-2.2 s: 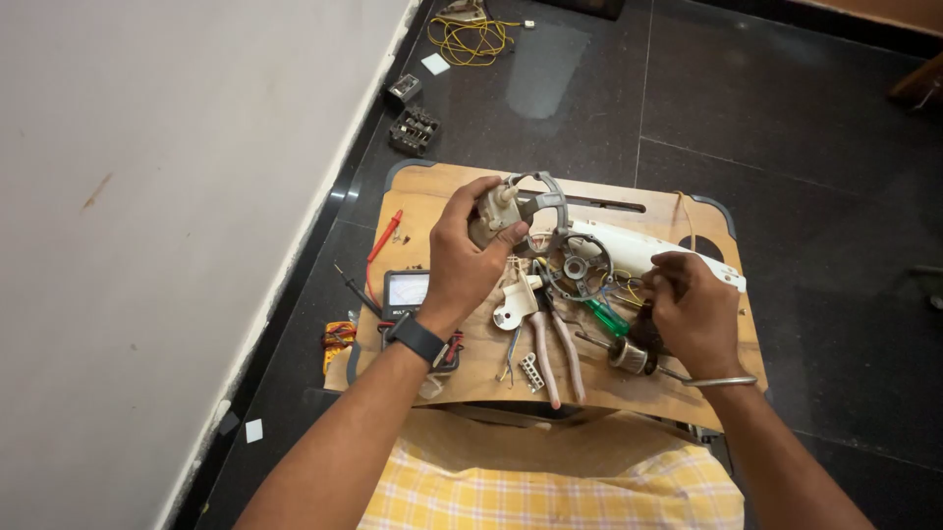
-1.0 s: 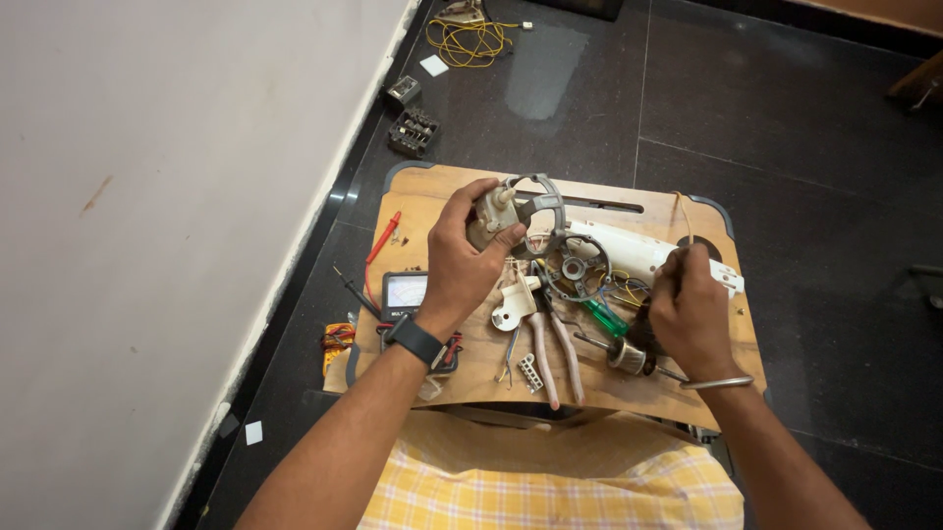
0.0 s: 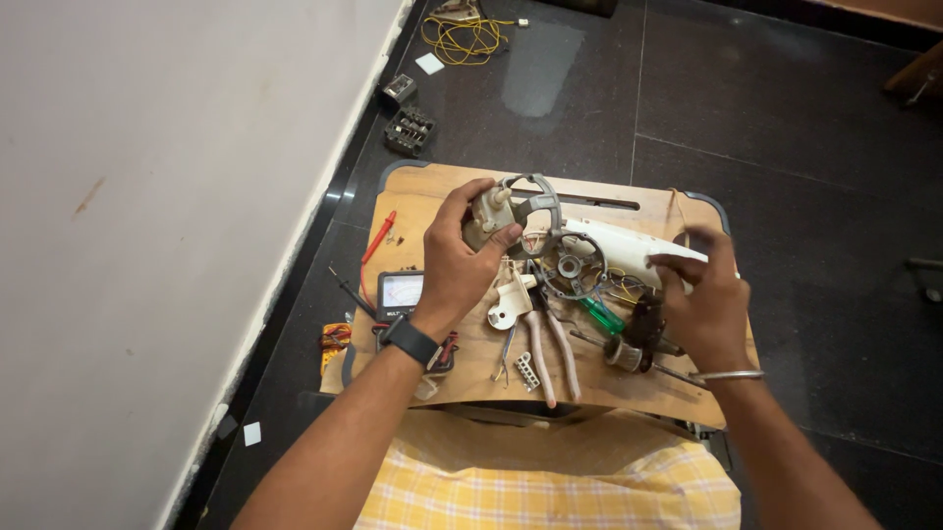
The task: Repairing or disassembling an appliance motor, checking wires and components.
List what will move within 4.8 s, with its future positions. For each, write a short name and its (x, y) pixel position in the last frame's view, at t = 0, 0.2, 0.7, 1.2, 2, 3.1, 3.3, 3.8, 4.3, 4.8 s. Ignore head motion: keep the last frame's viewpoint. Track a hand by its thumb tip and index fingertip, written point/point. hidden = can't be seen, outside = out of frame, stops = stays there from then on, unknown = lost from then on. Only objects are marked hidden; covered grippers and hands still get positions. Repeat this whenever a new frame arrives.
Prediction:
grey motor housing with gearbox: (516, 212) (515, 212) (516, 211) (516, 211) (513, 209) (519, 219) (523, 221) (529, 228) stops
dark wound stator with wires: (648, 324) (648, 324) (648, 324) (648, 324) (648, 324) (648, 324) (647, 333) (635, 342) (630, 337) (631, 330)
left hand: (520, 229)/(492, 184) (519, 229)/(491, 183) (520, 229)/(492, 183) (520, 229)/(494, 184) (510, 217)/(487, 182) (510, 226)/(493, 190) (514, 232)/(499, 190) (521, 242)/(509, 198) stops
right hand: (662, 264)/(687, 234) (638, 274)/(661, 254) (624, 358)/(617, 334) (627, 349)/(606, 320) (620, 382)/(613, 329) (668, 368)/(685, 304) (650, 376)/(673, 303) (644, 363)/(665, 304) stops

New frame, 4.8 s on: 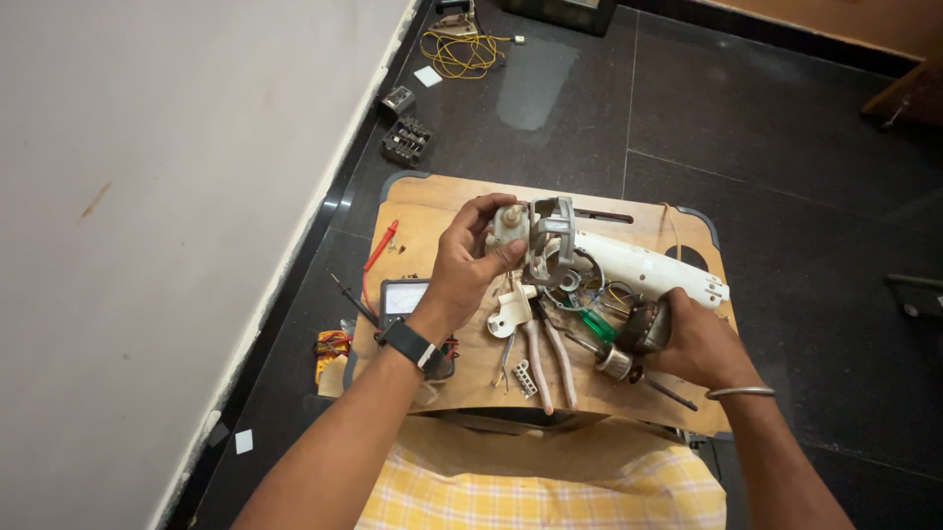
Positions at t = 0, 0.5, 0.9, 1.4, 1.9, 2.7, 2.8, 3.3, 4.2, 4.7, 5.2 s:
grey motor housing with gearbox: (533, 233) (534, 234) (537, 237) (536, 238) (519, 224) stops
dark wound stator with wires: (645, 327) (654, 321) (660, 312) (664, 310) (679, 288) (684, 318) (683, 327) (663, 332) stops
left hand: (524, 246)/(515, 203) (523, 247)/(516, 203) (524, 257)/(515, 207) (525, 257)/(514, 209) (506, 237)/(494, 194) stops
right hand: (646, 366)/(666, 310) (651, 361)/(676, 310) (649, 352)/(681, 300) (646, 349)/(685, 300) (657, 320)/(705, 280) (670, 356)/(705, 309) (672, 365)/(702, 319) (663, 367)/(683, 311) (668, 391)/(690, 320) (651, 329)/(678, 291) (595, 278)/(612, 259)

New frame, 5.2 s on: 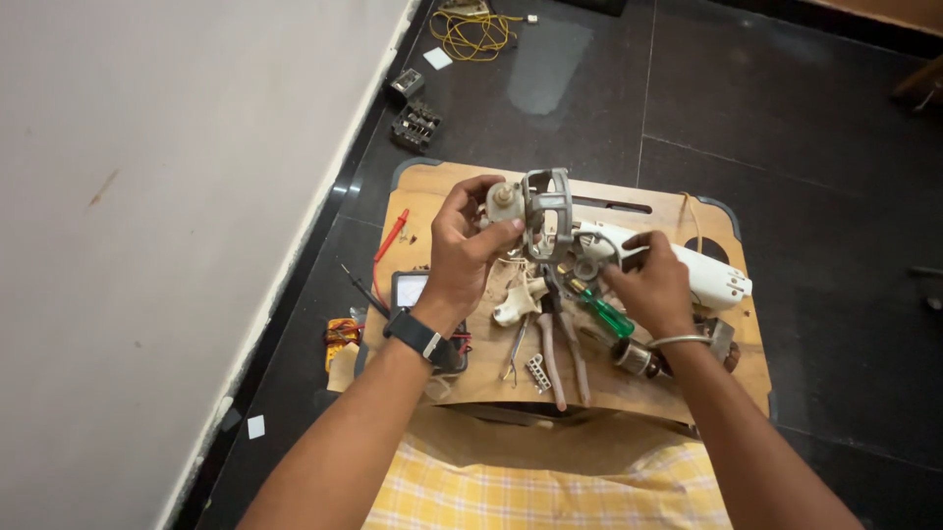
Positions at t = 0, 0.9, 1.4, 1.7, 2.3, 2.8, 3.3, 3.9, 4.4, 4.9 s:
grey motor housing with gearbox: (530, 211) (512, 199) (514, 200) (511, 201) (514, 204) (511, 204) (512, 205) (513, 216) (515, 228) (519, 239)
dark wound stator with wires: (715, 343) (715, 343) (715, 343) (715, 343) (715, 343) (715, 343) (715, 343) (715, 343) (715, 343) (693, 353)
round grey motor end cover: (588, 259) (544, 302) (535, 315) (536, 339) (527, 334) (538, 320) (590, 266) (604, 267) (607, 275) (607, 275)
left hand: (516, 225)/(502, 182) (496, 209)/(484, 173) (496, 210)/(486, 173) (495, 212)/(483, 174) (495, 214)/(485, 176) (494, 213)/(484, 176) (495, 214)/(485, 177) (491, 209)/(496, 187) (475, 208)/(505, 196) (479, 216)/(501, 205)
right hand: (608, 272)/(627, 252) (580, 306)/(587, 294) (572, 307)/(568, 291) (594, 345)/(581, 339) (576, 376)/(564, 357) (578, 324)/(578, 318) (624, 271)/(629, 265) (628, 278)/(638, 259) (704, 336)/(717, 299) (680, 381)/(702, 311)

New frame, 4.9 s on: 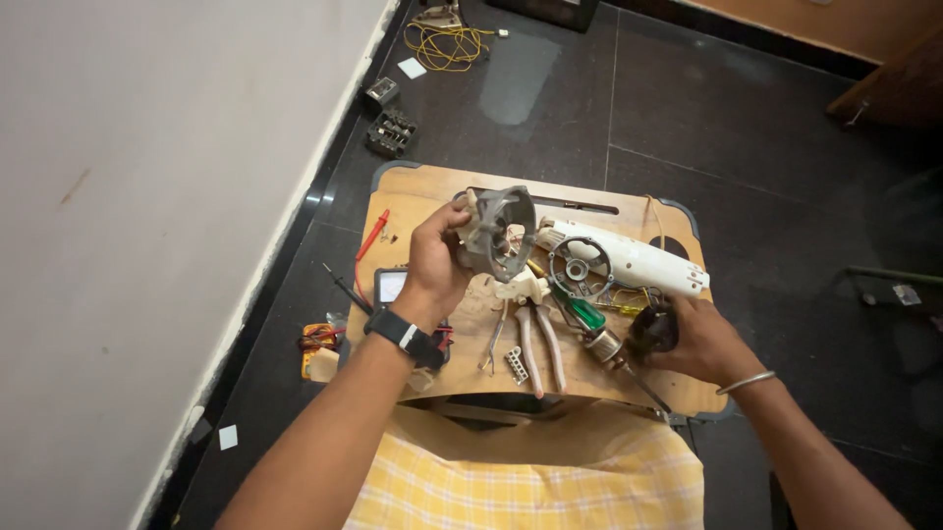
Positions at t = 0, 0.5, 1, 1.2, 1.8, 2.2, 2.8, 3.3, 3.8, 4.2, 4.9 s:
grey motor housing with gearbox: (497, 231) (506, 237) (532, 245) (544, 253) (540, 254) (526, 255) (497, 258) (496, 259) (513, 244) (552, 254) (548, 255)
dark wound stator with wires: (656, 328) (692, 303) (625, 281) (621, 273) (630, 278) (619, 273) (601, 272) (587, 256) (606, 268) (629, 248) (602, 247)
left hand: (458, 210)/(479, 199) (473, 217)/(488, 205) (512, 248)/(511, 214) (526, 266)/(522, 223) (517, 261)/(521, 222) (497, 245)/(507, 214) (460, 245)/(491, 235) (461, 247)/(492, 236) (465, 224)/(482, 212) (539, 262)/(518, 210) (539, 265)/(519, 225)
right hand: (647, 363)/(666, 299) (705, 301)/(691, 292) (655, 286)/(622, 276) (635, 274)/(620, 264) (672, 299)/(647, 253) (665, 277)/(629, 245) (553, 285)/(602, 260) (558, 312)/(578, 258) (621, 277)/(592, 260) (634, 258)/(611, 247) (621, 249)/(595, 234)

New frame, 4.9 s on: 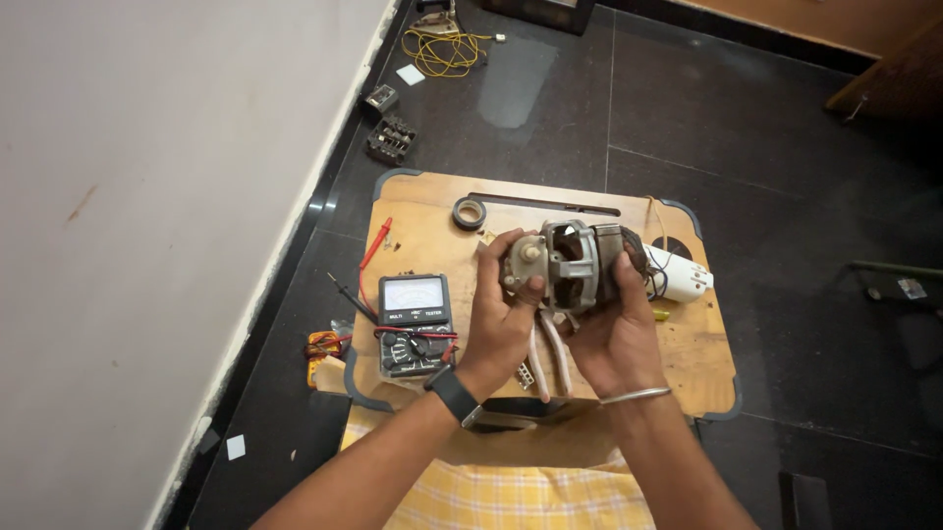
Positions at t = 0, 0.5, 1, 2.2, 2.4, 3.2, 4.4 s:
grey motor housing with gearbox: (553, 265) (552, 266) (546, 262) (538, 273) (529, 269) (521, 285) (459, 243)
dark wound stator with wires: (613, 262) (614, 261) (605, 255) (590, 261) (573, 265) (549, 266) (491, 241)
left hand: (544, 275)/(523, 235) (550, 283)/(525, 232) (538, 277)/(513, 232) (520, 274)/(526, 274) (539, 274)/(529, 272) (486, 238)/(548, 252) (484, 222)/(469, 213)
right hand: (624, 258)/(597, 243) (632, 266)/(605, 240) (635, 267)/(598, 230) (578, 273)/(581, 259) (527, 295)/(549, 275) (571, 253)/(546, 236) (581, 298)/(583, 272)

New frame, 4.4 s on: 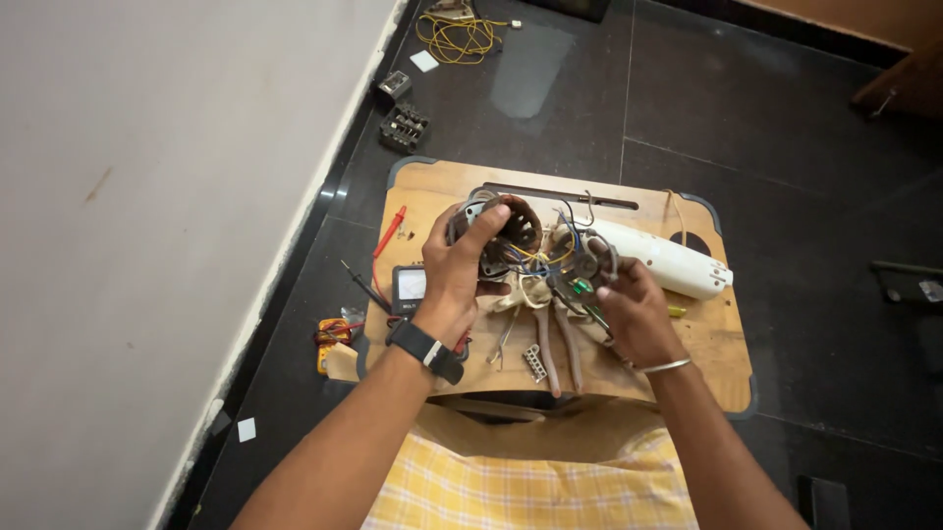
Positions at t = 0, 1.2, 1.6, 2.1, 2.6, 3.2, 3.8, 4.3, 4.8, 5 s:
grey motor housing with gearbox: (474, 233) (479, 238) (478, 241) (451, 226) (490, 255) (501, 255) (509, 263) (517, 258) (504, 270) (504, 270)
dark wound stator with wires: (507, 231) (511, 250) (511, 245) (486, 226) (520, 267) (524, 261) (541, 275) (540, 281) (539, 267) (538, 261)
round grey motor end cover: (582, 262) (579, 232) (572, 247) (578, 257) (642, 253) (672, 251) (677, 259) stops
left hand: (501, 212)/(485, 203) (525, 249)/(496, 220) (516, 232)/(478, 214) (484, 208)/(448, 207) (523, 240)/(497, 236) (527, 228)/(515, 241) (574, 288)/(502, 240) (575, 262)/(491, 234) (556, 296)/(574, 240) (568, 300)/(571, 283)
right hand: (597, 291)/(600, 265) (606, 274)/(614, 248) (590, 289)/(596, 269) (574, 295)/(589, 273) (668, 274)/(671, 256) (684, 275)/(687, 261) (681, 282)/(689, 268) (672, 288)/(685, 268) (677, 285)/(686, 266) (684, 286)/(694, 268)

